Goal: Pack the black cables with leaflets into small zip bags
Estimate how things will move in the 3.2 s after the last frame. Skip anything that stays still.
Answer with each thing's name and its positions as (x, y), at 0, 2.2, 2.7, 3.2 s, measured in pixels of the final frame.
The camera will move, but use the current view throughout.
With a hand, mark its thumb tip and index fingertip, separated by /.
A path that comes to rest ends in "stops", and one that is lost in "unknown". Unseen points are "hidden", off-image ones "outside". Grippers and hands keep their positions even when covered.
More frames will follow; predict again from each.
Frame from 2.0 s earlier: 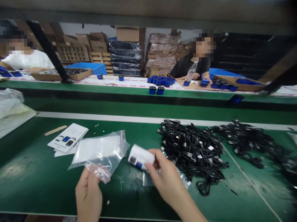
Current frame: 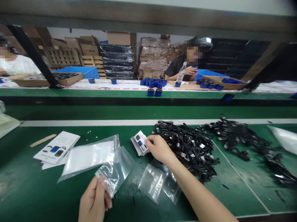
small clear zip bag: (115, 171) (120, 192) hidden hidden
folded white leaflet: (142, 141) (122, 194) hidden hidden
right hand: (145, 141)/(147, 148) (141, 197)/(137, 188) (162, 179)/(153, 174) (194, 147)/(192, 146)

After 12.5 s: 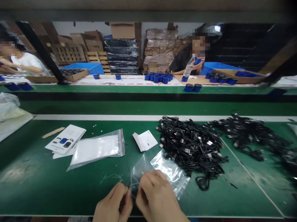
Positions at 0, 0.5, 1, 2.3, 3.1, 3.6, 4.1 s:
small clear zip bag: (141, 175) (127, 174) (120, 173) (112, 153) (122, 152) (129, 158) (135, 165)
folded white leaflet: hidden hidden hidden (127, 185) (134, 197) (137, 199) (139, 197)
right hand: (144, 187)/(140, 196) (139, 147)/(141, 144) (136, 141)/(139, 137) (133, 192)/(127, 196) (141, 194)/(133, 190) (147, 189)/(141, 189) (146, 191)/(141, 189)

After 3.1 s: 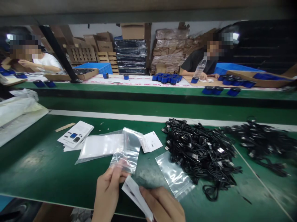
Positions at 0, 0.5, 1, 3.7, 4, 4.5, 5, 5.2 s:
small clear zip bag: (127, 151) (133, 158) (140, 165) hidden (132, 179) (132, 173) stops
folded white leaflet: (137, 197) (140, 200) (143, 198) hidden (131, 177) (132, 170) stops
coiled black USB cable: hidden hidden hidden (188, 199) (149, 198) (152, 198) (154, 199) (149, 194)
left hand: (123, 163)/(127, 169) (128, 175)/(135, 169) (131, 191)/(138, 186) unknown
right hand: (145, 195)/(136, 190) (151, 190)/(144, 190) (150, 192)/(144, 190) (192, 205)/(185, 198) (159, 205)/(147, 192) (159, 202)/(155, 199) (160, 207)/(153, 194) (160, 208)/(149, 194)

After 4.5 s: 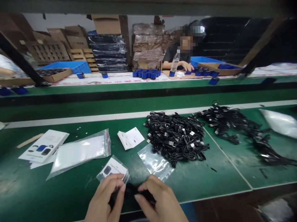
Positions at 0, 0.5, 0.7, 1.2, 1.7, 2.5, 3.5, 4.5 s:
small clear zip bag: (114, 173) (114, 174) (113, 173) (118, 172) (117, 171) (117, 176) (121, 181) (120, 185)
folded white leaflet: (113, 171) (113, 171) (113, 171) (117, 169) (117, 169) (114, 173) (117, 177) (114, 184)
coiled black USB cable: (135, 193) (137, 193) (132, 189) (129, 194) (132, 192) (128, 190) (127, 188) (125, 181)
left hand: (124, 187)/(124, 190) (125, 186)/(126, 189) (126, 185)/(126, 190) (123, 184)/(125, 189) (125, 187)/(127, 189) (123, 189)/(127, 193) (127, 191)/(132, 197) (106, 173)/(111, 184)
right hand: (142, 194)/(137, 193) (143, 198)/(136, 188) (143, 199)/(132, 189) (141, 204)/(131, 186) (142, 196)/(137, 195) (133, 200)/(128, 190) (140, 198)/(132, 204) (149, 184)/(143, 188)

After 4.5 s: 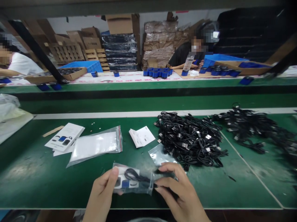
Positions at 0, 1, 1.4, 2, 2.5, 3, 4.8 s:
small clear zip bag: (133, 180) (135, 185) (139, 191) (137, 201) (139, 197) (140, 201) hidden
small clear zip bag: (162, 158) (162, 158) (162, 158) (162, 158) (162, 158) (162, 158) (163, 167)
folded white leaflet: (126, 178) (129, 183) (137, 195) (135, 205) (138, 202) (140, 206) hidden
coiled black USB cable: (137, 177) (129, 183) (136, 196) (137, 205) (139, 198) (140, 203) hidden
left hand: (120, 167)/(123, 178) (132, 175)/(131, 180) (133, 187)/(130, 183) (138, 184)/(139, 188) (134, 180)/(132, 190) (135, 182)/(135, 193) unknown
right hand: (161, 184)/(155, 187) (151, 184)/(148, 190) (153, 182)/(147, 191) (146, 196)/(147, 208) (155, 184)/(155, 195) (151, 186)/(151, 194) (173, 200)/(168, 181)

